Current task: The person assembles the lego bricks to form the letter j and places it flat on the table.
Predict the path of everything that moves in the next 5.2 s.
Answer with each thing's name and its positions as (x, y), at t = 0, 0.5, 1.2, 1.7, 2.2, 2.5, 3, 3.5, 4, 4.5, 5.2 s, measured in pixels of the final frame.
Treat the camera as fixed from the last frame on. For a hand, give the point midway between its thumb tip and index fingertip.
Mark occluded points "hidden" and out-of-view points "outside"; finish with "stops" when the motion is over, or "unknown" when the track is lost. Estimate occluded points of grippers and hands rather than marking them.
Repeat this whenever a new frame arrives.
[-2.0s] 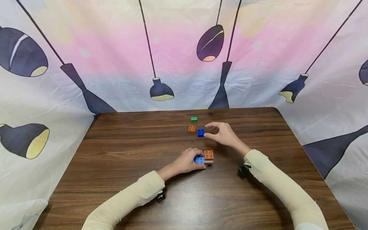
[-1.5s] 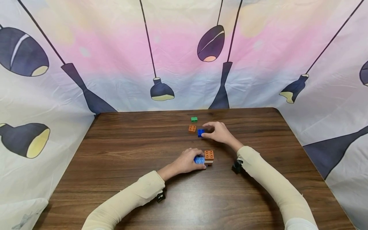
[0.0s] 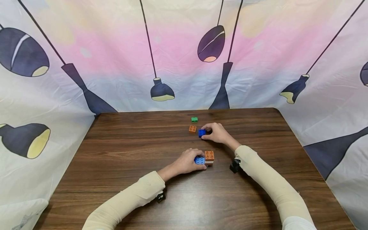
dark blue square lego brick: (202, 133) (204, 133) (206, 135) (207, 139) (208, 143) (209, 146) (209, 150) (210, 152) stops
right hand: (197, 134) (199, 133) (201, 136) (202, 140) (203, 145) (204, 147) (204, 151) (204, 153) stops

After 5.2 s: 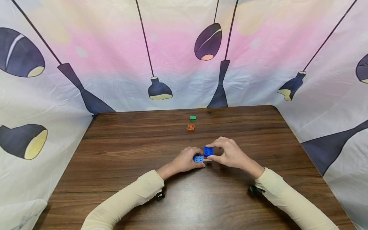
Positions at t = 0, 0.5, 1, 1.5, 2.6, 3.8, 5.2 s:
right hand: (203, 153) (203, 153) (203, 153) (204, 149) (196, 128) (187, 128) (189, 127)

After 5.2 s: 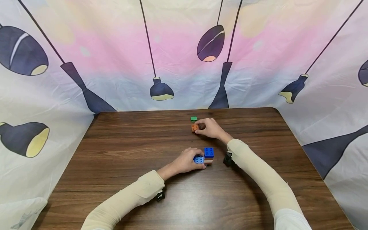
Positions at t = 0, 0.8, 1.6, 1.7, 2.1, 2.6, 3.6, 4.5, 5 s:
orange square lego brick: (194, 128) (200, 127) (206, 130) (206, 131) (208, 135) (209, 142) (210, 148) stops
right hand: (190, 127) (196, 128) (201, 131) (201, 132) (203, 137) (205, 144) (206, 150) stops

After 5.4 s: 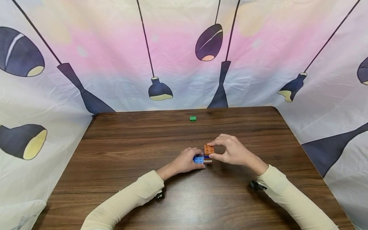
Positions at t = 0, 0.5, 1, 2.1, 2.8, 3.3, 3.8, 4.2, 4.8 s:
dark blue square lego brick: (208, 157) (208, 157) (208, 158) (207, 154) (206, 141) (205, 138) stops
orange square lego brick: (209, 150) (209, 150) (209, 149) (209, 146) (206, 135) (205, 132) stops
left hand: (200, 162) (200, 162) (199, 161) (189, 159) (188, 154) (188, 153) (187, 151) stops
right hand: (204, 151) (204, 152) (205, 151) (205, 147) (204, 135) stops

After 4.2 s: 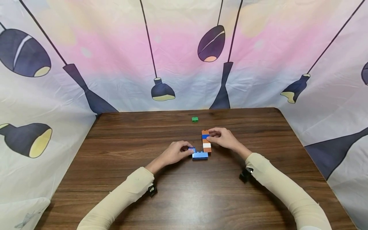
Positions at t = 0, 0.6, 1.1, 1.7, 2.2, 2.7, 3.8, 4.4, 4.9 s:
small green lego brick: (195, 119) (195, 119) (195, 119) (195, 119) (195, 119) (195, 119) (198, 122) (202, 127) (203, 129)
right hand: (203, 135) (203, 136) (204, 134) (202, 123) (197, 120) (193, 119) (195, 122) (200, 128) (201, 129)

